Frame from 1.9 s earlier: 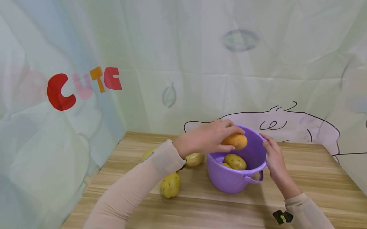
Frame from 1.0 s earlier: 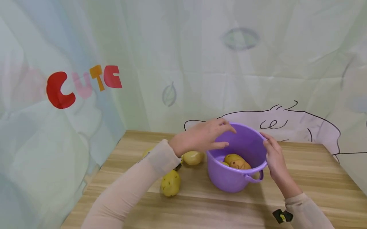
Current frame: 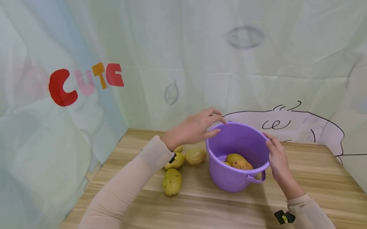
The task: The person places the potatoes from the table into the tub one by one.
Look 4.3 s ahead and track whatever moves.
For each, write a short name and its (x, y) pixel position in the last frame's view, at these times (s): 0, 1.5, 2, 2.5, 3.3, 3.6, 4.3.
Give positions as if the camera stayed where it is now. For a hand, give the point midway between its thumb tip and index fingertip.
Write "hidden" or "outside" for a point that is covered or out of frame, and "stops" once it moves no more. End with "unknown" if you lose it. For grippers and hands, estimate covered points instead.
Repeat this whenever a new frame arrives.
left hand: (215, 127) (199, 130) (198, 136) (199, 140) (199, 143) (201, 145) (198, 154)

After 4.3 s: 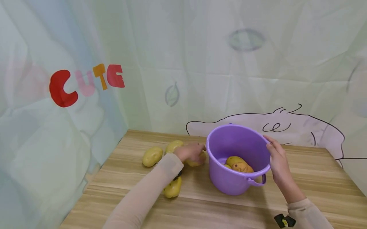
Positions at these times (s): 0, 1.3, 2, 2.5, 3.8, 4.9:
smooth pale yellow potato: (196, 158) (196, 158) (195, 155) (195, 152) (196, 133) (207, 126)
left hand: (197, 156) (195, 157) (195, 153) (194, 150) (195, 132) (206, 126)

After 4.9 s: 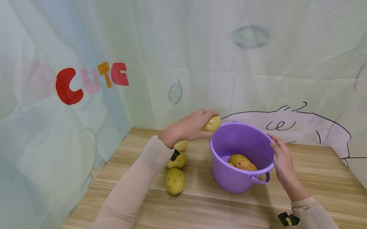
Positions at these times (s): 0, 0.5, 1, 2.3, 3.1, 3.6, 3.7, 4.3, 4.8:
smooth pale yellow potato: (211, 124) (220, 124) (230, 129) (235, 143) (229, 152) stops
left hand: (210, 124) (217, 124) (226, 129) (232, 142) (229, 141) (219, 131) (217, 130) (204, 123) (189, 124)

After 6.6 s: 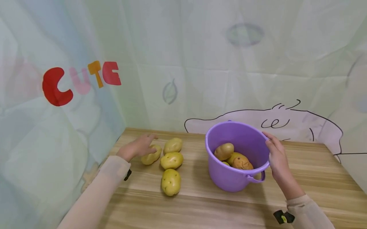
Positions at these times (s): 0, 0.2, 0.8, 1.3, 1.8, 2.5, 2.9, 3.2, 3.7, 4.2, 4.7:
dimpled pale yellow potato: (151, 155) (151, 155) (152, 154) (152, 154) (152, 154) (151, 153) (151, 152) (151, 150) (155, 147) (161, 145) (166, 142)
left hand: (152, 142) (152, 144) (152, 148) (153, 149) (154, 150) (153, 149) (152, 147) (152, 145) (156, 143) (160, 141) (166, 141)

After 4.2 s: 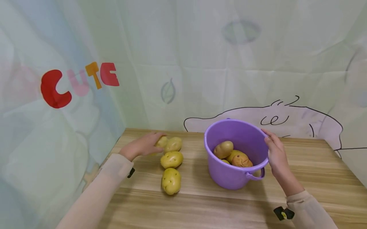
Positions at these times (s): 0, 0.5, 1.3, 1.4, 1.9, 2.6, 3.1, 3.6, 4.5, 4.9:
dimpled pale yellow potato: (159, 144) (164, 142) (177, 136) (178, 135) (187, 131) (201, 129) (210, 130) (218, 132) (228, 137) (224, 156)
left hand: (159, 141) (165, 140) (177, 135) (178, 134) (187, 130) (200, 128) (209, 130) (217, 132) (227, 137) (227, 136)

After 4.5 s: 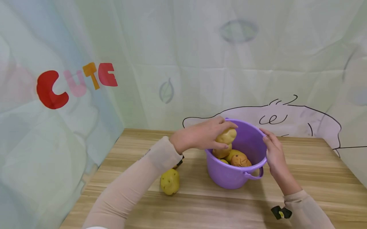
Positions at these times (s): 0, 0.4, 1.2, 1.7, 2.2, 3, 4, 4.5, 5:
dimpled pale yellow potato: (227, 137) (222, 156) stops
left hand: (225, 137) (225, 136) (216, 135) (201, 128) (192, 127) (177, 129) (172, 135) (172, 139) (173, 141)

